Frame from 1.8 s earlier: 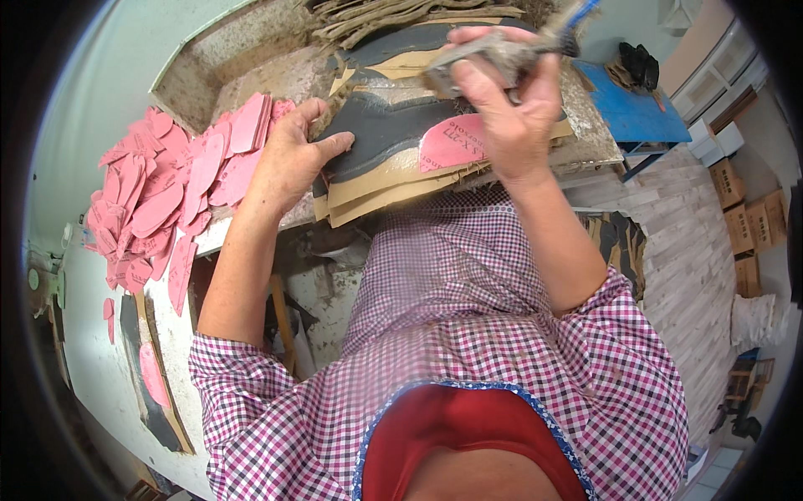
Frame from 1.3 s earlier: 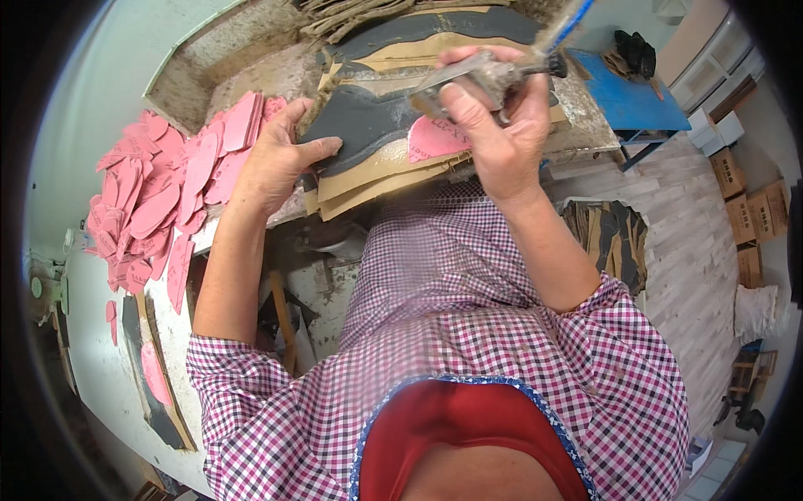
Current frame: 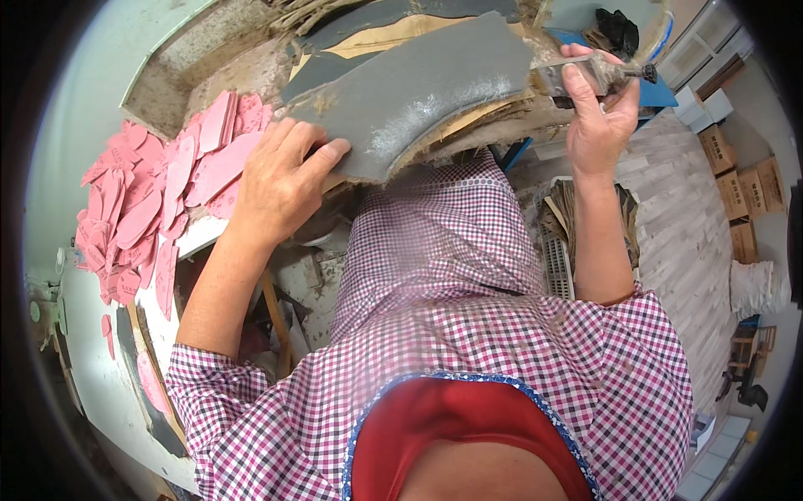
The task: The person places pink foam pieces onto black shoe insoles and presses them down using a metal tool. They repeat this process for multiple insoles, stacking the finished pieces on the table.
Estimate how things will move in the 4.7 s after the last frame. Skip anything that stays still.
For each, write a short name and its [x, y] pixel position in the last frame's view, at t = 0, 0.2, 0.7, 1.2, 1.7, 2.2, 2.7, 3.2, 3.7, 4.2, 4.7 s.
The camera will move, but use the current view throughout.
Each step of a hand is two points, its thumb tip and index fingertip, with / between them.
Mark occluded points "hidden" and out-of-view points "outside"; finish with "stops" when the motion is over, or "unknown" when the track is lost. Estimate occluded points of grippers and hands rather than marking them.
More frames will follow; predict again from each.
metal glue applicator with hose: [583, 75] [548, 72] [550, 26] [475, 88] [497, 93] [508, 89] [500, 85] [469, 113] [559, 99] [550, 108] [538, 96]
black and tan shoe panel with pink piece: [408, 94] [403, 94] [399, 92] [357, 58] [96, 329] [140, 403] [149, 389] stops
pink half-oval foam piece: hidden hidden hidden hidden hidden hidden [152, 275] [189, 208] [412, 137] [416, 126] [406, 130]
left hand: [316, 162]/[340, 144] [309, 170]/[335, 150] [320, 176]/[336, 154] [287, 107]/[284, 98] [119, 372]/[111, 361] [150, 326]/[138, 319] [155, 276]/[145, 271] [177, 220]/[173, 205] [404, 125]/[397, 117] [396, 119]/[383, 107] [350, 114]/[319, 84]
right hand: [565, 69]/[591, 54] [534, 68]/[561, 46] [539, 20]/[564, 3] [489, 87]/[501, 54] [514, 85]/[510, 65] [520, 78]/[514, 59] [506, 88]/[521, 47] [465, 127]/[485, 79] [562, 102]/[591, 63] [553, 107]/[577, 74] [514, 101]/[544, 71]

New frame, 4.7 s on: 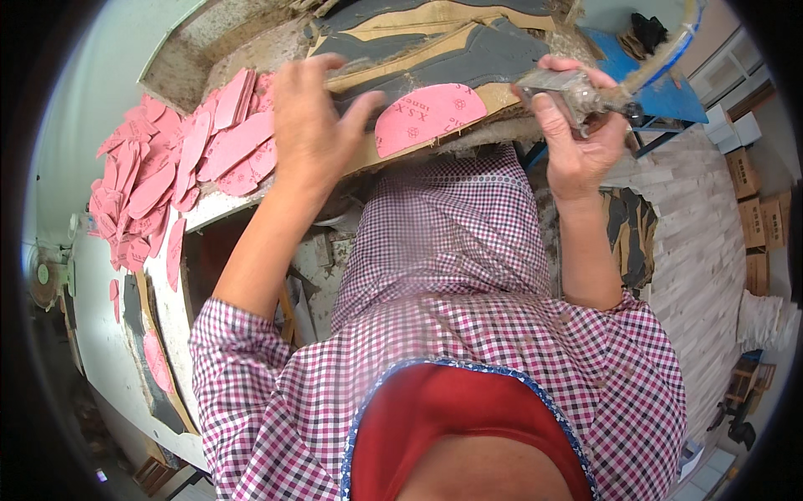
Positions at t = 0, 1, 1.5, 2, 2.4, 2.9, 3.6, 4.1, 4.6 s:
metal glue applicator with hose: [562, 95] [558, 31] [427, 42] [546, 36] [434, 76] [615, 85] [503, 85] [615, 55] [533, 6]
black and tan shoe panel: [414, 98] [410, 105] [401, 109] [398, 101] [385, 106] [402, 62] [424, 71] [432, 64] [424, 75]
pink half-oval foam piece: [429, 119] [429, 119] [429, 119] [429, 119] [429, 119] [431, 86] hidden hidden hidden
left hand: [367, 98]/[336, 66] [320, 130]/[313, 117] [319, 146]/[310, 119] [314, 132]/[303, 109] [310, 119]/[300, 105] [300, 55]/[297, 41] [326, 135]/[349, 115] [336, 144]/[352, 128] [340, 147]/[354, 133]
right hand: [536, 98]/[570, 70] [544, 29]/[581, 8] [408, 52]/[443, 7] [529, 31]/[568, 11] [419, 90]/[469, 34] [627, 86]/[653, 64] [509, 90]/[533, 40] [597, 42]/[621, 34] [514, 5]/outside

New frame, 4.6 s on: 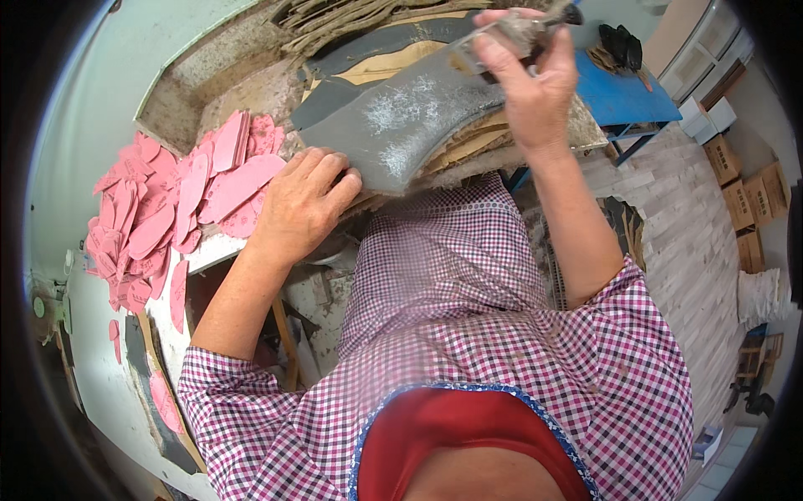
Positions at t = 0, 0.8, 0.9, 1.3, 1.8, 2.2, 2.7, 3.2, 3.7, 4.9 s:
metal glue applicator with hose: [502, 43] [512, 111] [515, 105] [514, 96] [521, 92] [495, 84] [519, 83] [561, 118] [553, 121] [524, 87]
black and tan shoe panel: [408, 115] [249, 117] [178, 178] [162, 403] stops
black and tan shoe panel: [375, 105] [375, 105] [375, 105] [375, 105] [375, 105] [375, 105] [375, 105] [375, 105] [375, 105] [404, 107]
pink half-oval foam piece: hidden [267, 119] [190, 188] [174, 412] stops
pink half-oval foam piece: hidden hidden hidden hidden [158, 285] [168, 309] [331, 105] [426, 118] [422, 123] [412, 118]
left hand: [335, 187]/[348, 174] [208, 182]/[199, 161] [152, 263]/[142, 246] [177, 453]/[164, 456] [183, 295]/[163, 281] [166, 306]/[154, 302] [311, 105]/[308, 92] [422, 110]/[416, 102] [416, 114]/[407, 101] [320, 113]/[322, 97]
right hand: [485, 44]/[510, 19] [531, 102]/[515, 86] [536, 96]/[518, 82] [531, 85]/[520, 73] [522, 94]/[547, 60] [471, 92]/[499, 56] [526, 75]/[548, 50] [568, 111]/[583, 89] [557, 114]/[574, 93] [514, 82]/[534, 58]

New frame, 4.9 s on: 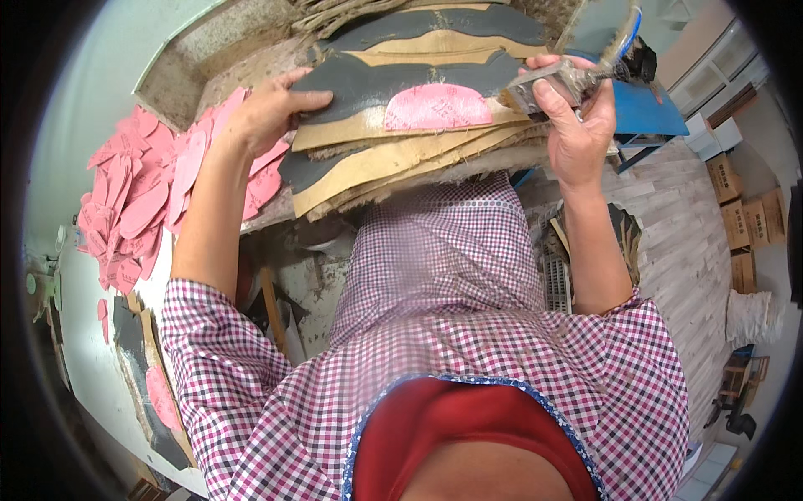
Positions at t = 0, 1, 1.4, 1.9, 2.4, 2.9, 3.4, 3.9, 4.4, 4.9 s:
metal glue applicator with hose: [550, 88] [451, 22] [522, 51] [575, 74] [570, 106] [583, 89] [503, 46] [525, 93] [516, 100] [522, 100]
black and tan shoe panel: [420, 95] [407, 99] [419, 97] [415, 80] [425, 107] [428, 105] [417, 112] [419, 81] [126, 237] [157, 377]
pink half-oval foam piece: [437, 108] [437, 108] [437, 108] [429, 98] hidden hidden hidden hidden [128, 256] [171, 382]
left hand: [331, 94]/[334, 78] [329, 109]/[331, 83] [327, 108]/[331, 83] [311, 86]/[312, 60] [339, 163]/[368, 148] [328, 168]/[356, 149] [344, 168]/[359, 153] [321, 135]/[327, 105] [119, 338]/[111, 322] [167, 433]/[176, 439]
right hand: [540, 82]/[563, 60] [428, 28]/outside [499, 50]/[532, 28] [577, 68]/[607, 50] [584, 109]/[605, 69] [569, 81]/[594, 67] [476, 52]/[505, 25] [544, 87]/[559, 64] [534, 92]/[521, 79] [541, 88]/[522, 75]

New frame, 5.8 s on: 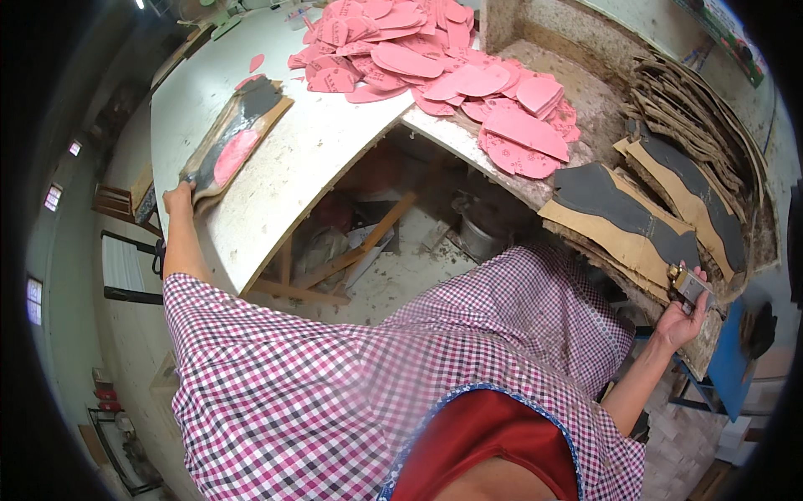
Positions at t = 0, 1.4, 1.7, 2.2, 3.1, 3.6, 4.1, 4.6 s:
metal glue applicator with hose: [690, 287] [690, 293] [703, 300] [699, 276] [712, 297] [708, 304] [709, 302] [674, 251]
pink half-oval foam piece: hidden [498, 89] [513, 97] [539, 104] [651, 219] [650, 253] [655, 253] [646, 255]
left hand: [191, 186]/[179, 193] [484, 126]/[507, 84] [510, 116]/[509, 86] [537, 115]/[528, 98] [628, 189]/[628, 179] [636, 233]/[636, 225] [635, 226]/[647, 187] [580, 180]/[572, 149]
right hand: [706, 292]/[704, 274] [703, 300]/[706, 283] [714, 313]/[719, 293] [693, 276]/[723, 271] [719, 300]/[734, 293] [715, 307]/[731, 302] [708, 296]/[728, 299] [659, 248]/[692, 244]

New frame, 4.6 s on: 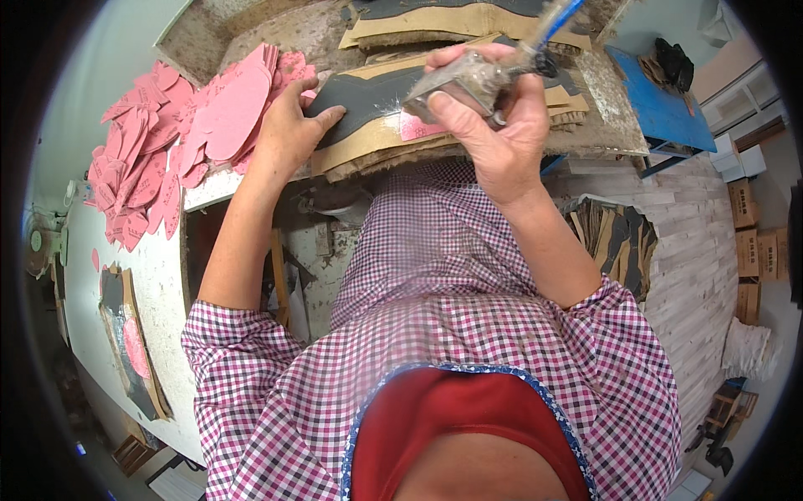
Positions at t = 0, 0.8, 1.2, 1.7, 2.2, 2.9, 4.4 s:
metal glue applicator with hose: [464, 88] [548, 28] [420, 28] [555, 63] [571, 75] [548, 117] [587, 93]
black and tan shoe panel: [420, 106] [433, 101] [422, 104] [430, 99] [431, 90] [450, 100] [462, 71]
pink half-oval foam piece: [429, 125] [429, 125] [429, 125] [429, 125] [454, 106] hidden hidden
left hand: [339, 110]/[317, 89] [339, 117]/[335, 90] [343, 119]/[339, 91] [339, 124]/[338, 91] [326, 101]/[326, 71] [360, 145]/[394, 128] [360, 101]/[361, 79]
right hand: [440, 102]/[483, 57] [521, 25]/[550, 7] [404, 35]/outside [540, 56]/[577, 37] [571, 76]/[612, 52] [565, 121]/[585, 77] [608, 90]/[615, 74]

